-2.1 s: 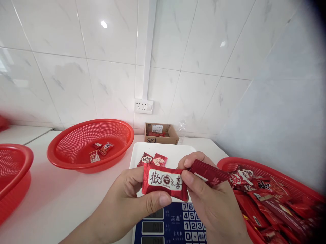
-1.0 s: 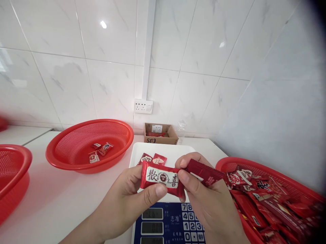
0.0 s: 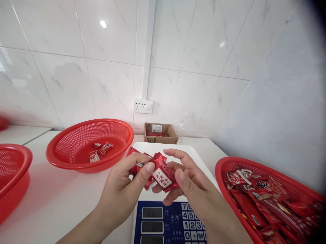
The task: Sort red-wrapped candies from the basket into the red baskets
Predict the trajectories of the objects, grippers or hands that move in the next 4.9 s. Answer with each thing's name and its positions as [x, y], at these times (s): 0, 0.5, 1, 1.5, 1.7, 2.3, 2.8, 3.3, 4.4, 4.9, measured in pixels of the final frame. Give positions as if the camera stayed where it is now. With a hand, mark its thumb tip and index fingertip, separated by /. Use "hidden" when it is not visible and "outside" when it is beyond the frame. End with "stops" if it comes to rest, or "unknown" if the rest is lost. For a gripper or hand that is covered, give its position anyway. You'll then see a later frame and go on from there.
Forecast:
red candy with white label and black characters: [138, 167] [135, 165] hidden hidden hidden hidden [152, 179] [147, 178] [137, 155] [140, 156]
red candy with white label and red characters: [163, 174] [159, 172] [163, 172] [167, 174] [167, 175] [159, 177] [175, 164] [173, 172] [172, 166] [172, 166]
maroon candy packet with picture: [149, 183] [149, 183] [149, 183] [149, 183] [149, 183] [149, 183] [149, 183] [149, 183] [149, 183] [160, 165]
left hand: [152, 163]/[155, 174] [150, 158]/[150, 170] [142, 155]/[157, 172] [159, 172]/[161, 178] [162, 175]/[164, 183] [155, 164]/[160, 173] [170, 180]/[169, 186] [164, 175]/[167, 190] [142, 153]/[146, 155] [143, 153]/[147, 149]
right hand: [173, 165]/[159, 155] [166, 169]/[161, 176] [173, 175]/[168, 168] [194, 162]/[180, 160] [173, 171]/[171, 179] [157, 187]/[155, 192] [174, 163]/[169, 187] [181, 163]/[175, 181] [153, 184]/[146, 168] [166, 160]/[160, 163]

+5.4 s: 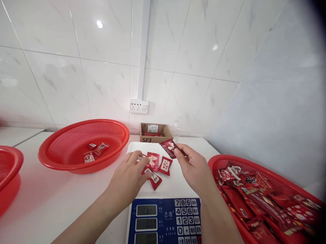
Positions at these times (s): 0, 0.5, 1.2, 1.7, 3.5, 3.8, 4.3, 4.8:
left hand: [147, 173]/[151, 168] [152, 182]/[158, 179] [152, 196]/[156, 174] [150, 195]/[155, 173] [149, 198]/[155, 179] stops
right hand: [175, 148]/[167, 148] [180, 149]/[171, 145] [278, 236]/outside [224, 203]/[222, 197] unknown

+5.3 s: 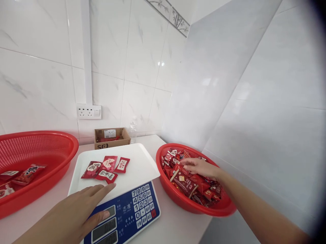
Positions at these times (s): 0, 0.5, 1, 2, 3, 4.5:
plain bright red packet: hidden hidden [196, 178] [155, 143] [158, 141] [153, 143]
left hand: [104, 205]/[112, 185] [106, 207]/[113, 186] [107, 206]/[115, 186] [105, 186]/[114, 174] [31, 171]/[27, 155] outside
right hand: [185, 168]/[179, 164] [188, 181]/[183, 173] [200, 186]/[189, 176] [164, 130]/[160, 133] [159, 133]/[164, 130] [155, 135]/[158, 131]

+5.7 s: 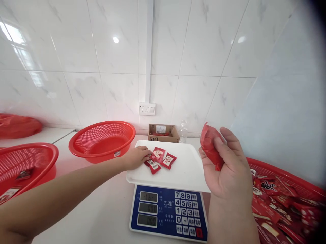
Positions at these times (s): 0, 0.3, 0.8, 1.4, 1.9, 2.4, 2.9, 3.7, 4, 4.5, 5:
red candy with white label and red characters: [168, 161] [168, 161] [168, 161] [171, 159] [150, 156] [128, 152] [104, 148] stops
dark red candy with round white label: [149, 155] [132, 151] [106, 144] stops
pinkish red candy packet: [158, 155] [158, 155] [162, 156] hidden hidden hidden [89, 148] stops
plain bright red packet: [212, 146] [215, 145] [210, 145] [211, 145] [220, 145] [191, 145] [154, 147] [136, 144] [138, 144] [134, 143] [138, 146]
left hand: [152, 161]/[153, 156] [137, 143]/[138, 138] [168, 167]/[164, 149] [174, 162]/[172, 157] [144, 132]/[142, 129] [132, 130]/[131, 133] [153, 145]/[152, 157] [152, 152]/[149, 153] [158, 158]/[163, 151] [157, 159]/[162, 150] [147, 145]/[160, 151]
right hand: [214, 136]/[222, 130] [217, 136]/[225, 132] [213, 136]/[220, 131] [213, 136]/[220, 131] [221, 136]/[228, 131] [194, 136]/[197, 129] [172, 145]/[169, 136] [155, 155]/[154, 157] [158, 155]/[159, 159] [157, 155]/[152, 154] [155, 153]/[153, 154]

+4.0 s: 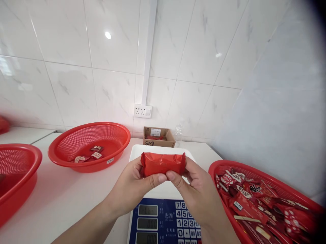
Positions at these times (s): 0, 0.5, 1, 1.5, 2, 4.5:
plain bright red packet: [163, 165] [162, 165] [159, 165] [163, 170] [160, 172] [159, 169]
left hand: [170, 172]/[173, 162] [170, 174]/[172, 162] [155, 156]/[166, 161] [151, 151]/[153, 168] [148, 150]/[142, 136] [168, 176]/[166, 164]
right hand: [167, 167]/[166, 171] [168, 168]/[159, 166] [165, 166]/[159, 165] [172, 157]/[170, 167] [166, 174]/[157, 173] [261, 177]/[255, 172]

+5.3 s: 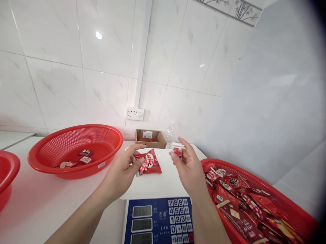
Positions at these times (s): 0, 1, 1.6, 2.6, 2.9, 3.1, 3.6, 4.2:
plain bright red packet: hidden [149, 164] [160, 158] [161, 155] stops
red and white patterned candy packet: [148, 163] [135, 160] [143, 165] [148, 167] stops
small white and red candy: [178, 148] hidden [165, 168] [161, 173] [163, 173] [161, 171] [158, 170] [157, 171]
left hand: [143, 155]/[145, 147] [130, 156]/[132, 156] [142, 167]/[144, 164] [151, 176]/[151, 173] [151, 177]/[150, 175] [151, 176]/[149, 176] [150, 181]/[154, 172] [146, 176]/[152, 173]
right hand: [172, 151]/[175, 139] [155, 168]/[148, 167] [166, 164]/[162, 160] [162, 168]/[156, 159] [164, 173]/[161, 169] [161, 173]/[158, 171] [164, 164]/[158, 154] [158, 174]/[154, 168]

